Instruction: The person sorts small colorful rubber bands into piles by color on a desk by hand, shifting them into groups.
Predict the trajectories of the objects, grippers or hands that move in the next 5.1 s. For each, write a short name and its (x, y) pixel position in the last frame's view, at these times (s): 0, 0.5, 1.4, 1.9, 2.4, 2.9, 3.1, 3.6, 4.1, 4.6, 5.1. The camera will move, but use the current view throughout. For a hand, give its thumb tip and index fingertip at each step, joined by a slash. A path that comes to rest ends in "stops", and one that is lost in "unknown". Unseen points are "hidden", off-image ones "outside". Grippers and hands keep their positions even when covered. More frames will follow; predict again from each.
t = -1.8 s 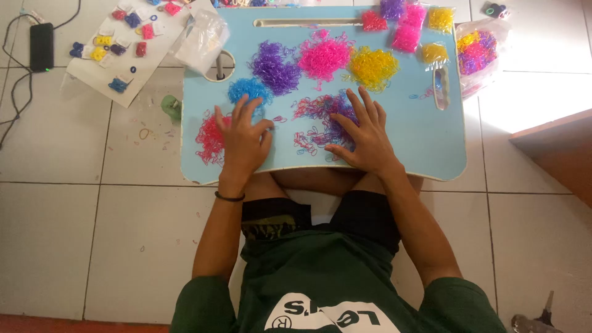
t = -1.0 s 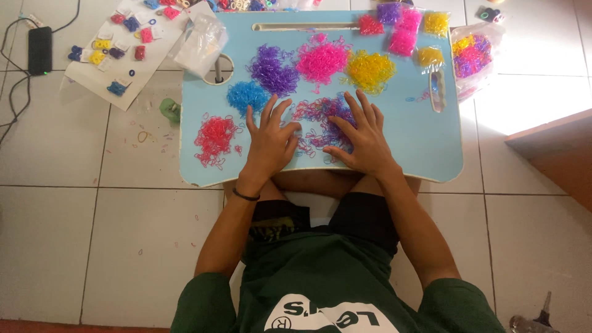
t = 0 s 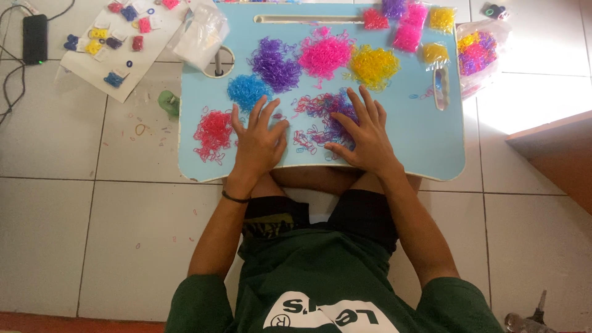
left hand: (283, 128)/(286, 126) (264, 120)/(264, 120) (280, 129)/(290, 107) (294, 128)/(298, 116) (302, 127)/(310, 119) (285, 130)/(293, 121) (279, 129)/(289, 120) (265, 117)/(269, 104) (304, 115)/(306, 109) (301, 107)/(299, 108) (275, 120)/(279, 117)

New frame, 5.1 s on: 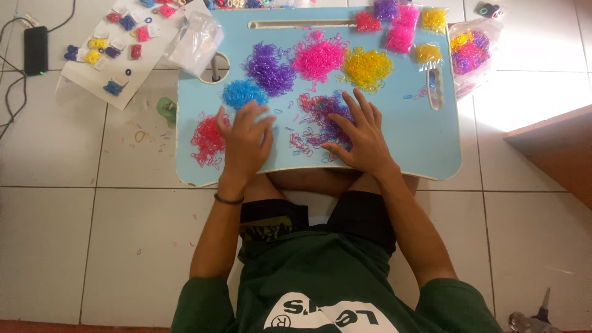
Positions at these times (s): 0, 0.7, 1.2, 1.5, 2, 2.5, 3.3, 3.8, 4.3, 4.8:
mixed-color pile of rubber bands: (327, 121) (327, 121) (327, 121) (327, 121) (327, 121) (327, 121) (323, 129) (325, 129) (325, 129) (322, 101)
left hand: (270, 124)/(275, 121) (263, 122)/(266, 112) (264, 115)/(266, 113) (284, 107)/(280, 105) (220, 132)/(215, 132) (298, 142)/(295, 125) (299, 140)/(298, 121) (316, 136)/(321, 109) (310, 120)/(317, 105) (311, 95)/(321, 86)
right hand: (319, 145)/(329, 116) (319, 145)/(328, 117) (319, 146)/(328, 118) (319, 147)/(327, 119) (319, 148)/(327, 120) (318, 148)/(325, 120) (334, 132)/(345, 110) (316, 151)/(341, 112) (338, 112)/(335, 97) (340, 106)/(335, 105)

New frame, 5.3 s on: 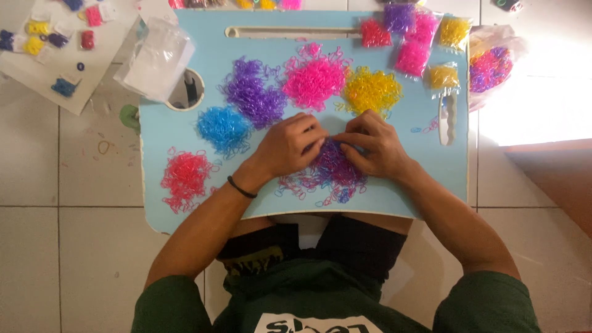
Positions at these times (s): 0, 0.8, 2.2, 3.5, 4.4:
left hand: (323, 141)/(323, 138) (309, 143)/(316, 144) (297, 133)/(313, 129) (303, 142)/(314, 144) (305, 141)/(316, 144)
right hand: (343, 145)/(338, 139) (356, 141)/(344, 138) (344, 152)/(330, 152) (336, 156)/(326, 149) (334, 157)/(332, 154)

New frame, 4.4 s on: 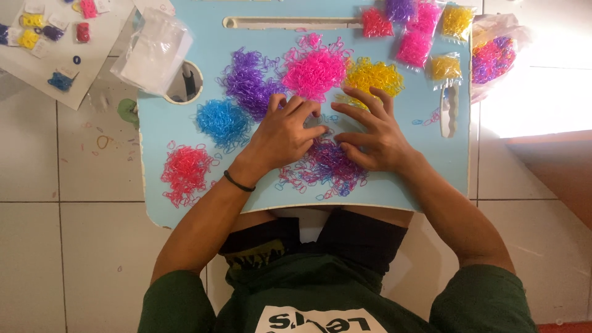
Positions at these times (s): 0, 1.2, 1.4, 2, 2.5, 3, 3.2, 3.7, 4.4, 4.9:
mixed-color pile of rubber bands: (330, 165) (330, 165) (330, 165) (335, 169) (339, 168) (340, 165) (354, 164) (343, 165) stops
small bunch of pink and blue rubber bands: hidden hidden hidden hidden hidden hidden (283, 171) (282, 168) (307, 167) hidden
left hand: (309, 127)/(319, 130) (304, 123)/(318, 122) (297, 120)/(311, 120) (311, 164)/(320, 143) (326, 163)/(322, 135) (326, 163)/(324, 140) (362, 172)/(365, 148) (272, 183)/(271, 163) (309, 193)/(318, 170) (281, 191)/(282, 175)
right hand: (338, 143)/(336, 140) (334, 143)/(329, 135) (335, 138)/(327, 123) (342, 130)/(333, 114) (344, 129)/(333, 114) (349, 124)/(336, 111) (353, 121)/(339, 109) (355, 111)/(345, 101) stops

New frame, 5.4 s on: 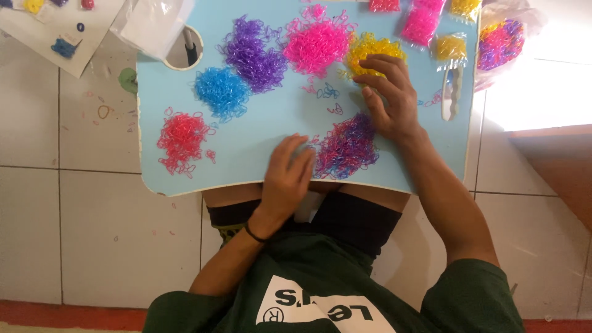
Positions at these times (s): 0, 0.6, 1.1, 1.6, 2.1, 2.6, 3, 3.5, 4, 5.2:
small bunch of blue rubber bands: (327, 92) (327, 92) (327, 92) (329, 94) (272, 113) (265, 114) stops
single blue rubber band: hidden hidden hidden hidden (284, 165) (284, 165) (284, 165) (269, 141) (262, 136) (262, 136)
single blue rubber band: hidden hidden hidden hidden (303, 175) (303, 175) (303, 175) (303, 175) (307, 169) (282, 143)
left hand: (314, 159)/(311, 149) (307, 147)/(304, 146) (307, 102)/(304, 104) (323, 109)/(333, 100) (273, 120)/(279, 108) (274, 133)/(281, 122) (267, 148)/(272, 134) (268, 145)/(267, 137) (313, 165)/(310, 160) (342, 191)/(331, 151)

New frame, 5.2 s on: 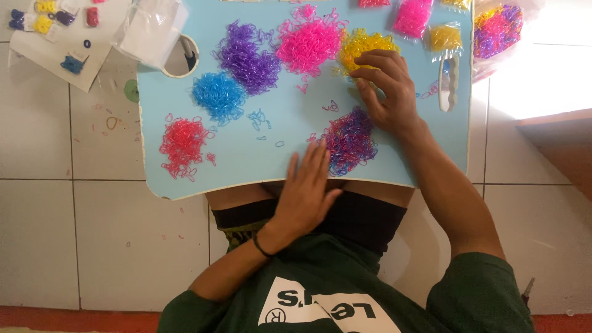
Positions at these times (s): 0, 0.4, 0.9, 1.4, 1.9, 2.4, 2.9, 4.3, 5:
left hand: (341, 189)/(327, 150) (352, 163)/(342, 126) (353, 120)/(354, 120) (347, 113)/(346, 113) (319, 117)/(320, 110) (263, 121)/(266, 108) (265, 134)/(266, 132) (348, 107)/(348, 102) (325, 106)/(321, 109)
right hand: (355, 81)/(351, 77) (355, 81)/(352, 76) (362, 78)/(358, 72) (362, 77)/(358, 73) (361, 79)/(356, 74) (362, 78)/(356, 72) stops

